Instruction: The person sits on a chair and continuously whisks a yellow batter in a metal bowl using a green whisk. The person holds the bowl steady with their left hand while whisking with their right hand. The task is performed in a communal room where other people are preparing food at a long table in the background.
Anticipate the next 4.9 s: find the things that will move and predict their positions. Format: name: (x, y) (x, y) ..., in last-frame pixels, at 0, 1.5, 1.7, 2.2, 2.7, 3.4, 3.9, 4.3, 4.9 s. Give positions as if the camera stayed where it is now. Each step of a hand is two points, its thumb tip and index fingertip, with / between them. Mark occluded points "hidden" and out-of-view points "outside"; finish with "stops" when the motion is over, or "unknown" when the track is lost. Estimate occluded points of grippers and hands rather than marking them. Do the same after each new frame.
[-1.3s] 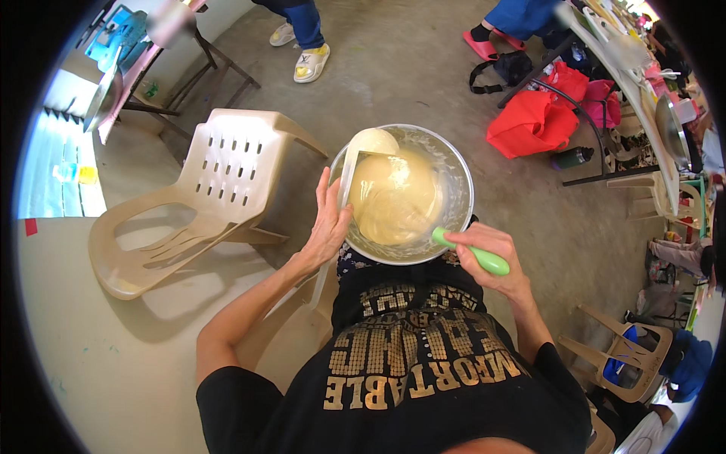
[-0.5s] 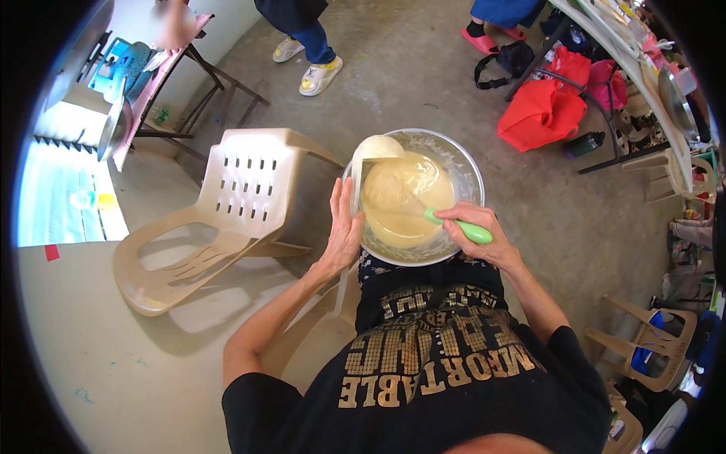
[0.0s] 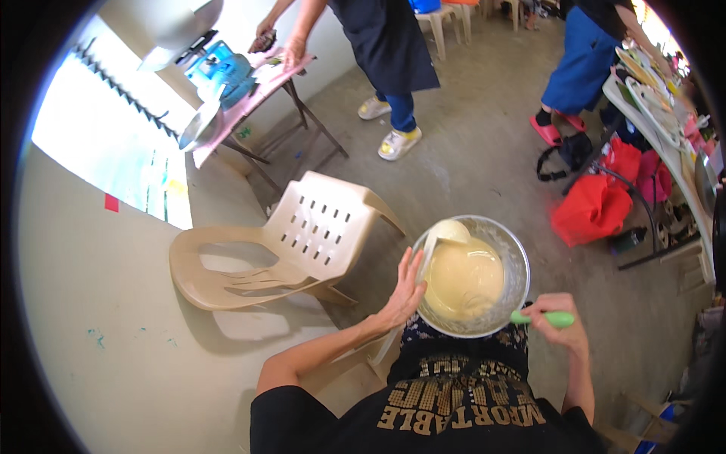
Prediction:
green-handled wire whisk: (514, 317) (492, 300) (500, 314) (499, 315) (495, 306) (496, 312) (497, 305) (477, 314) (480, 312)
right hand: (529, 314)/(524, 313) (504, 312)/(502, 303) (510, 322)/(507, 314) (506, 323)/(502, 312) (501, 318)/(499, 309) (504, 320)/(501, 312) (501, 317)/(501, 307) (488, 327)/(484, 317) (495, 319)/(493, 310)

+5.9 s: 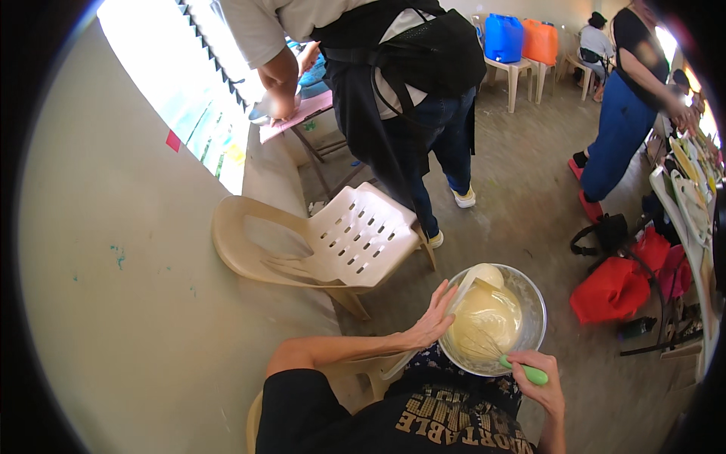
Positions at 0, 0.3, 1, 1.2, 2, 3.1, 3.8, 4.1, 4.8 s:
green-handled wire whisk: (503, 360) (510, 347) (501, 361) (506, 348) (507, 362) (523, 360) (530, 341) (510, 352) (519, 327)
right hand: (515, 367)/(513, 358) (513, 362)/(511, 352) (503, 372)/(501, 362) (507, 365)/(506, 353) (516, 370)/(513, 360) (536, 366)/(533, 358) (536, 352)/(534, 345) (522, 357)/(518, 351) (541, 324)/(544, 314)

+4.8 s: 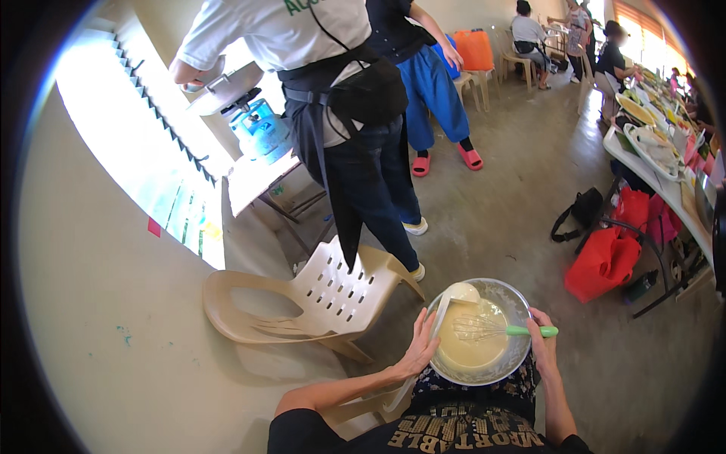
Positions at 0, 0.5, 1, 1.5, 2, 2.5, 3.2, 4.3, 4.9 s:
green-handled wire whisk: (507, 330) (506, 343) (501, 346) (497, 351) (504, 343) (503, 337) (512, 337) (494, 342) (505, 346)
right hand: (528, 321)/(529, 311) (518, 347)/(518, 341) (505, 362)/(505, 355) (506, 361)/(505, 354) (524, 339)/(527, 326) (527, 330)/(538, 308) (532, 329)/(532, 323) (506, 351)/(504, 347) (516, 354)/(516, 350)

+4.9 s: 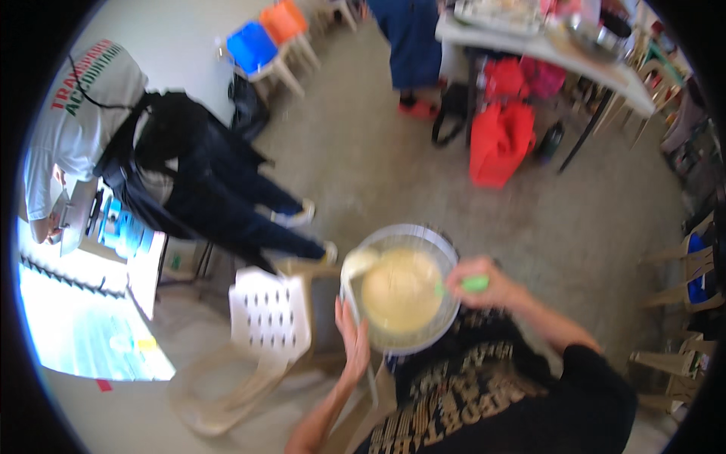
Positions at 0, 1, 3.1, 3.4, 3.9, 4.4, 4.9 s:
green-handled wire whisk: (440, 288) (420, 301) (411, 302) (439, 302) (440, 293) (411, 304) (435, 301)
right hand: (457, 289)/(455, 284) (434, 317)/(433, 311) (428, 316)/(424, 311) (450, 309)/(443, 303) (450, 296)/(449, 293) (429, 311)/(420, 307) (452, 300)/(445, 298)

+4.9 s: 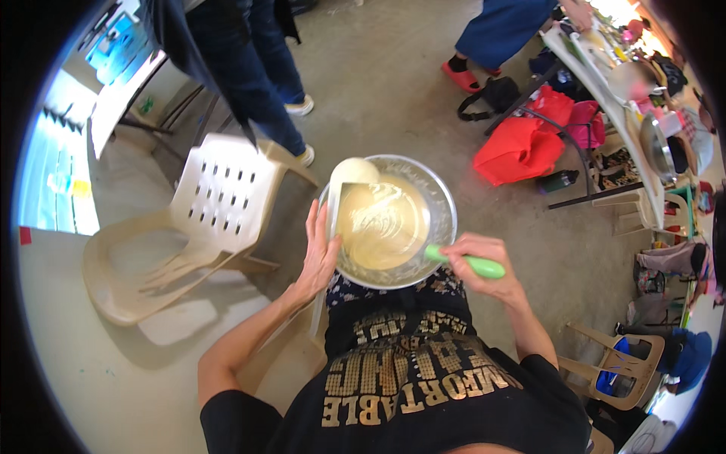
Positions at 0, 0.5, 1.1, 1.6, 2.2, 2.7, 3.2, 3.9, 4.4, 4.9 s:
green-handled wire whisk: (433, 253) (399, 233) (459, 211) (465, 210) (431, 273) (428, 251) (413, 243) (425, 239) (419, 217) (404, 235)
metal mixing bowl of batter: (388, 221) (388, 221) (387, 225) (388, 225) (385, 230) (383, 227) (361, 227) stops
white plastic ladle: (332, 216) (332, 215) (329, 217) (332, 218) (328, 224) (319, 223) (301, 231) (301, 230) stops
left hand: (336, 239)/(325, 204) (335, 240)/(323, 202) (334, 242)/(324, 204) (336, 244)/(325, 206) (334, 246)/(322, 206) (328, 248)/(315, 211) (308, 257)/(295, 222) (310, 249)/(298, 215) stops
right hand: (451, 260)/(445, 254) (417, 242)/(412, 236) (478, 225)/(472, 219) (484, 218)/(480, 217) (454, 269)/(447, 268) (432, 267)/(432, 261) (418, 258)/(423, 254) (434, 254)/(430, 248) (443, 218)/(433, 220) (424, 236)/(419, 238)

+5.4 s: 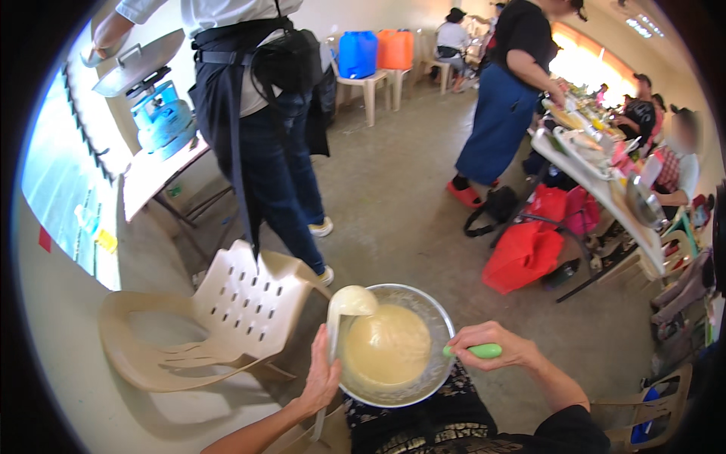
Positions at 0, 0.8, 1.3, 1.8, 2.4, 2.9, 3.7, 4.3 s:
green-handled wire whisk: (448, 351) (443, 374) (437, 355) (412, 361) (436, 320) (437, 321) (446, 364) (440, 372)
white plastic ladle: (332, 342) (339, 340) (337, 339) (336, 340) (328, 341) (322, 338) (338, 335) (350, 345)
left hand: (337, 362)/(325, 327) (344, 358)/(331, 326) (342, 358)/(328, 325) (343, 359)/(329, 324) (335, 359)/(322, 329) (330, 360)/(318, 332) (335, 350)/(343, 340) (349, 355)/(354, 352)
right hand: (461, 356)/(453, 353) (453, 378)/(447, 372) (448, 368)/(444, 364) (427, 373)/(424, 366) (455, 318)/(445, 316) (453, 313)/(441, 317) (461, 368)/(455, 364) (450, 387)/(449, 381)

